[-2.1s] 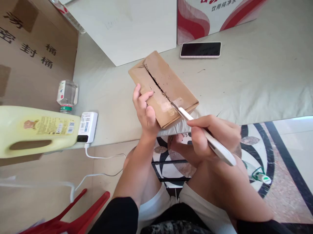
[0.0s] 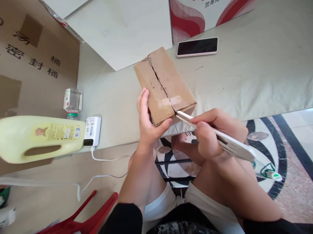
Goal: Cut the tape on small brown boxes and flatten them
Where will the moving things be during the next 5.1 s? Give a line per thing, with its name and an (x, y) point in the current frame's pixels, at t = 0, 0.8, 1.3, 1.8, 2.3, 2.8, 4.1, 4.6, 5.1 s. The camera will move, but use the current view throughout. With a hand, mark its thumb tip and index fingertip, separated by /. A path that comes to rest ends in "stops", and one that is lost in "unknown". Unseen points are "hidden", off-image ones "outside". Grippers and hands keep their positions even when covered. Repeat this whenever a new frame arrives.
small brown cardboard box: (164, 86) (151, 85) (150, 88) (156, 85) (163, 93) (160, 113) (210, 60) outside outside
white utility knife: (215, 135) (191, 97) hidden hidden hidden hidden hidden (194, 101) (194, 101)
left hand: (173, 125)/(150, 91) (126, 105)/(117, 103) (119, 102)/(131, 102) (119, 103)/(130, 105) (130, 114)/(137, 117) (124, 103)/(131, 105) (92, 107)/(106, 101) (103, 98)/(117, 101) (88, 105)/(101, 109)
right hand: (196, 125)/(192, 129) (184, 115)/(188, 102) (174, 118)/(176, 99) (183, 105)/(190, 95) (206, 97)/(204, 105) (217, 98)/(209, 102) (238, 106)/(247, 111) outside (238, 62)/(240, 54)

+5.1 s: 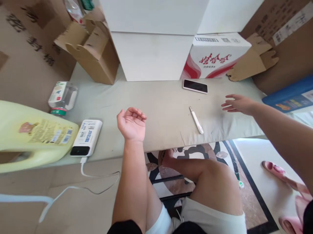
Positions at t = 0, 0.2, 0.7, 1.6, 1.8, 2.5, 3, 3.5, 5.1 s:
small brown cardboard box: (91, 53) (91, 53) (94, 58) (156, 128) (160, 122) (146, 119) (163, 90) (171, 103) (177, 110)
white utility knife: (196, 120) (196, 120) (196, 120) (196, 120) (196, 120) (196, 120) (196, 120) hidden (214, 136)
left hand: (121, 106)/(134, 112) (107, 112)/(120, 116) (84, 116)/(93, 118) (97, 120)/(123, 118) (113, 116)/(123, 122) (115, 116)/(123, 109) (145, 108)/(158, 114) (152, 114)/(162, 122) (169, 122)/(171, 115)
right hand: (224, 102)/(225, 98) (186, 94)/(184, 89) (92, 76)/(87, 66) (178, 140)/(174, 132) (181, 126)/(187, 113) (184, 123)/(176, 118) (200, 132)/(193, 113) (204, 137)/(196, 116) (204, 138)/(202, 135)

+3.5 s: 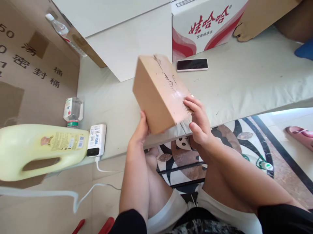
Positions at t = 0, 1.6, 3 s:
small brown cardboard box: (160, 93) (161, 101) (149, 101)
white utility knife: hidden (202, 120) (192, 102)
left hand: (139, 110)/(156, 115) (153, 115)/(156, 107) (136, 116)/(127, 102)
right hand: (191, 124)/(182, 102) (189, 125)/(190, 122) (184, 113)/(188, 99)

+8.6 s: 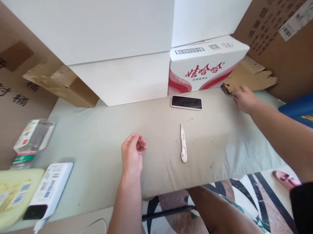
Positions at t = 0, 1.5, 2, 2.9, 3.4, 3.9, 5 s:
small brown cardboard box: (63, 84) outside (109, 220) (128, 156) (153, 171) (136, 173) (148, 155)
white utility knife: (183, 143) (183, 143) (183, 143) (183, 143) (183, 143) (183, 143) (216, 223)
left hand: (140, 135)/(141, 138) (23, 183)/(41, 167) (97, 161)/(102, 153) (98, 150)/(106, 145) (143, 164)/(143, 169) (128, 157)/(129, 149) (132, 148)/(135, 141)

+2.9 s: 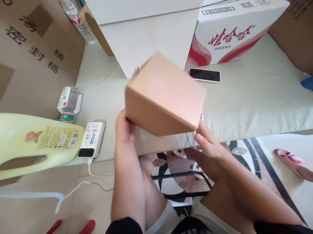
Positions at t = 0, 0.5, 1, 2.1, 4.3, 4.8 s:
small brown cardboard box: (165, 96) (183, 107) (168, 114) (173, 105) (177, 107) (176, 103)
white utility knife: (199, 106) (199, 106) (199, 106) (237, 133) hidden hidden
left hand: (128, 105)/(133, 104) (165, 120)/(163, 127) (157, 108)/(155, 104) (158, 104)/(159, 99) (147, 108)/(148, 107) (143, 102)/(153, 108)
right hand: (192, 136)/(182, 115) (202, 126)/(195, 117) (198, 120)/(191, 114) (233, 131)/(226, 129) (212, 125)/(205, 122) (204, 120)/(204, 119)

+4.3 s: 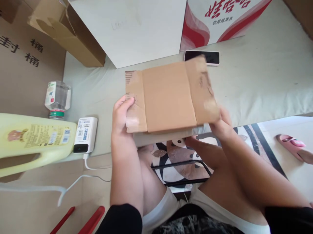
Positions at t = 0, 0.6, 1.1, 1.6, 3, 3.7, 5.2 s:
small brown cardboard box: (170, 96) (170, 92) (173, 98) (156, 104) (278, 2) stops
small brown cardboard box: (71, 36) (71, 36) (71, 36) (71, 36) (71, 36) (66, 37) (171, 82)
left hand: (135, 99)/(136, 98) (129, 92)/(143, 99) (140, 105)/(137, 101) (120, 95)/(123, 99) (98, 100)/(107, 97) (60, 117)/(64, 114) unknown
right hand: (206, 113)/(199, 110) (198, 109)/(198, 107) (213, 101)/(206, 108) (214, 95)/(210, 93) (201, 73)/(199, 73) (65, 51)/(60, 47) (196, 128)/(183, 110)

